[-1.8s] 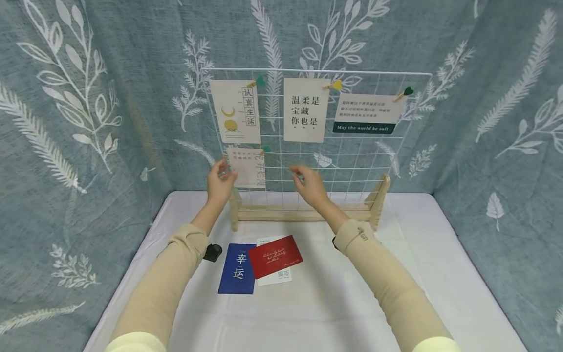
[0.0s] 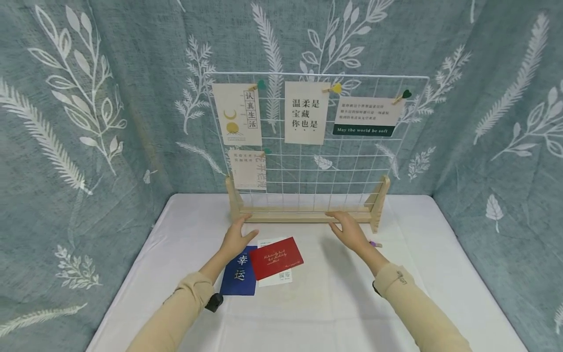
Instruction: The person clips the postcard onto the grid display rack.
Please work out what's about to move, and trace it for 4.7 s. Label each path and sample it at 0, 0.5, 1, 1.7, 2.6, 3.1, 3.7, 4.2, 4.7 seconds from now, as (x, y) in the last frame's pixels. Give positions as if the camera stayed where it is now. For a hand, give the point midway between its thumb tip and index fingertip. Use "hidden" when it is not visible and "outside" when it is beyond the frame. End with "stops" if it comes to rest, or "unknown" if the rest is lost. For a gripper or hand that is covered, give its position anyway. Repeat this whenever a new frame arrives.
red postcard: (276, 258) (276, 258) (276, 258) (278, 256) (278, 256) (279, 256) (281, 257) (278, 249) (283, 240)
left hand: (244, 221) (247, 238) (250, 251) (249, 260) (250, 259) (250, 258) (253, 257) (250, 248) (251, 239)
right hand: (315, 217) (322, 228) (329, 234) (339, 232) (358, 235) (361, 237) (357, 242) (355, 246) (353, 244)

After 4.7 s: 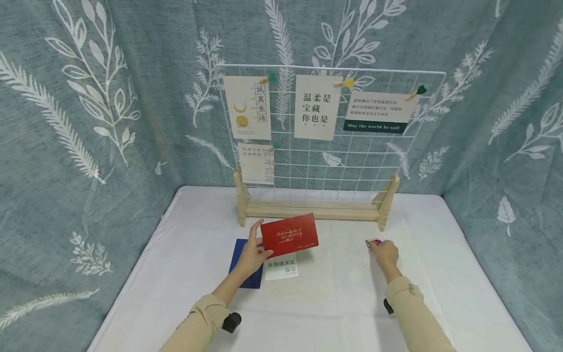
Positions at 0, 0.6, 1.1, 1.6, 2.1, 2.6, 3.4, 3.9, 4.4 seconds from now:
red postcard: (289, 236) (282, 219) (281, 216) (281, 217) (279, 215) (278, 215) (287, 211) (289, 210) (291, 206)
wooden clip with red heart: hidden hidden (375, 245) (378, 247) (382, 246) (375, 249) (371, 251) (364, 249) (363, 244)
left hand: (257, 233) (252, 223) (253, 221) (253, 221) (250, 223) (249, 221) (257, 218) (260, 216) (261, 214)
right hand: (360, 243) (359, 242) (359, 246) (361, 247) (360, 249) (355, 252) (354, 250) (349, 247) (351, 244)

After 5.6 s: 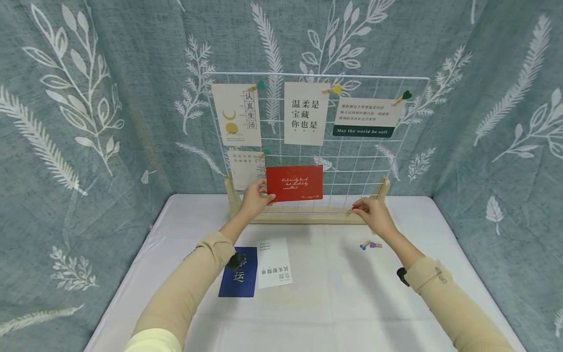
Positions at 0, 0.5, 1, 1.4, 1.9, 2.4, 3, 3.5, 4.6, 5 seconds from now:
red postcard: (295, 183) (297, 181) (299, 177) (300, 174) stops
wooden clip with red heart: (354, 209) (348, 191) (345, 174) (343, 165) (338, 153) (331, 149) (327, 151) (327, 151) (324, 153) (323, 154)
left hand: (264, 191) (266, 188) (267, 183) (268, 180) stops
right hand: (340, 207) (335, 190) (333, 172) (332, 163) (326, 153) (319, 149) (316, 148) (315, 148) (310, 152) (311, 152)

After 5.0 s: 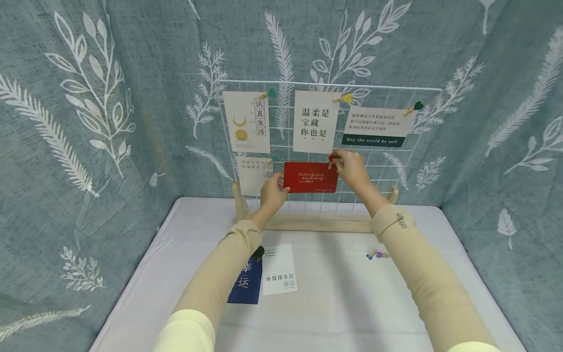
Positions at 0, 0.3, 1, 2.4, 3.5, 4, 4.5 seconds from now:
left hand: (277, 183) (275, 183) (275, 179) (265, 191) (248, 211) (243, 224) (242, 237)
right hand: (320, 158) (321, 158) (328, 161) (336, 178) (346, 197) (347, 204) (344, 213)

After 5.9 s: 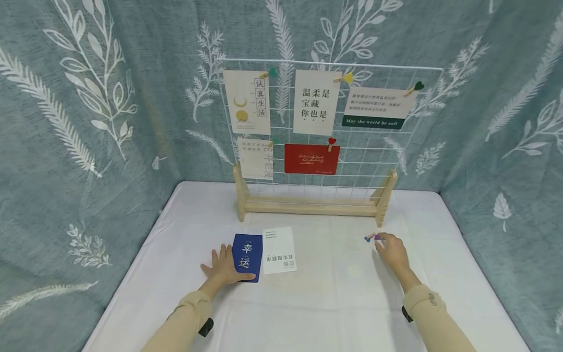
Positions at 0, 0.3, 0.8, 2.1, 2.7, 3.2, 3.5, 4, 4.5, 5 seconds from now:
blue postcard: (246, 257) (246, 257) (246, 254) (243, 254) (248, 244) (252, 234) (253, 233) (259, 231) (267, 229) (272, 229)
left hand: (232, 259) (231, 258) (229, 256) (226, 256) (227, 246) (230, 240) (231, 238) (238, 235) (246, 234) (249, 232)

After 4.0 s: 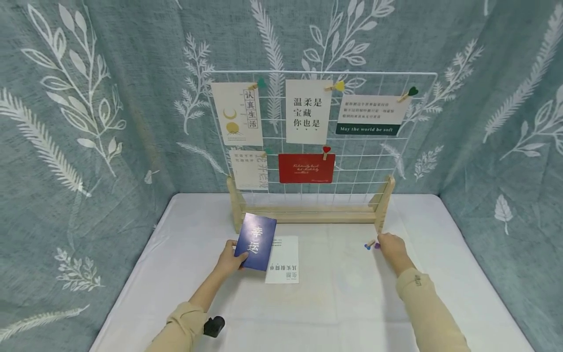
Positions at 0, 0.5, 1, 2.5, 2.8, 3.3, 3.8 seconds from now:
blue postcard: (255, 242) (263, 241) (268, 240) (291, 214) (295, 212) (300, 207) (305, 202)
wooden clip with purple heart: (377, 245) (379, 248) (383, 247) (390, 233) (388, 236) (386, 237) (381, 240)
left hand: (233, 247) (242, 245) (245, 244) (266, 222) (269, 221) (272, 217) (279, 217)
right hand: (366, 244) (367, 247) (372, 248) (375, 233) (373, 234) (371, 237) (365, 239)

